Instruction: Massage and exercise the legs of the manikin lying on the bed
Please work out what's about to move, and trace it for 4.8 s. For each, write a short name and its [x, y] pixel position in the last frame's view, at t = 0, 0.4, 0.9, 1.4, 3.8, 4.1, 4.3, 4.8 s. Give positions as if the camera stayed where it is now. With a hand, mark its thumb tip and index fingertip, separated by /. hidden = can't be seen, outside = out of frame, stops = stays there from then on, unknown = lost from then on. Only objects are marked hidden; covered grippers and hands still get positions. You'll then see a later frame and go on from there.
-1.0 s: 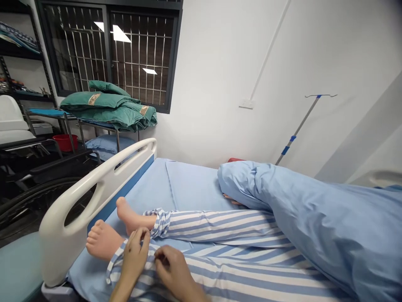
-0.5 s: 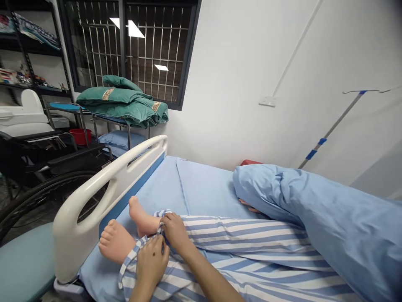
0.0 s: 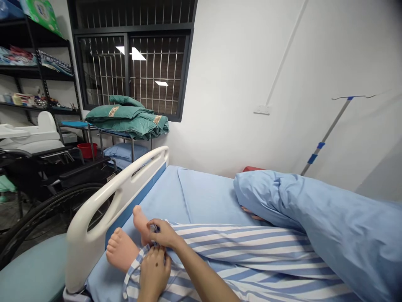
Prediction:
manikin's bare foot: [142, 225] [142, 224] [140, 222] [143, 226] [146, 235] [146, 235] [146, 235] [140, 222]
left hand: [164, 253]/[165, 250] [162, 258]/[165, 255] [156, 265]/[161, 254] [165, 268]/[169, 260] [167, 267]/[170, 271] [166, 269]/[170, 267] [166, 271]/[169, 263] [166, 270]/[171, 258]
right hand: [151, 236]/[147, 228] [151, 237]/[147, 225] [140, 240]/[147, 217] [148, 231]/[148, 225] unknown

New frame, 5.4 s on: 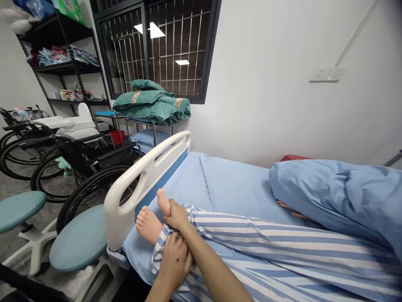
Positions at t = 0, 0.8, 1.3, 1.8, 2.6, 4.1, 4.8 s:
left hand: [187, 250]/[191, 246] [164, 191]/[164, 191] [169, 196]/[166, 196] [161, 195]/[162, 190] [164, 194]/[163, 197] [160, 192]/[161, 190] [164, 202]/[163, 201]

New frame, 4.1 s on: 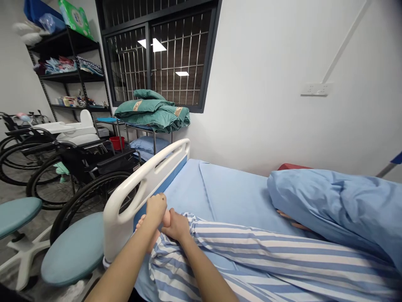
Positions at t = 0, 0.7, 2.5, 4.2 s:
manikin's bare foot: [151, 238] [151, 238] [150, 253] [150, 251]
left hand: [160, 200]/[161, 198] [164, 211]/[162, 210] [154, 222]/[151, 224] [157, 217]/[154, 220]
right hand: [165, 228]/[170, 217] [164, 226]/[171, 217] [156, 265]/[159, 242] [154, 264]/[159, 242]

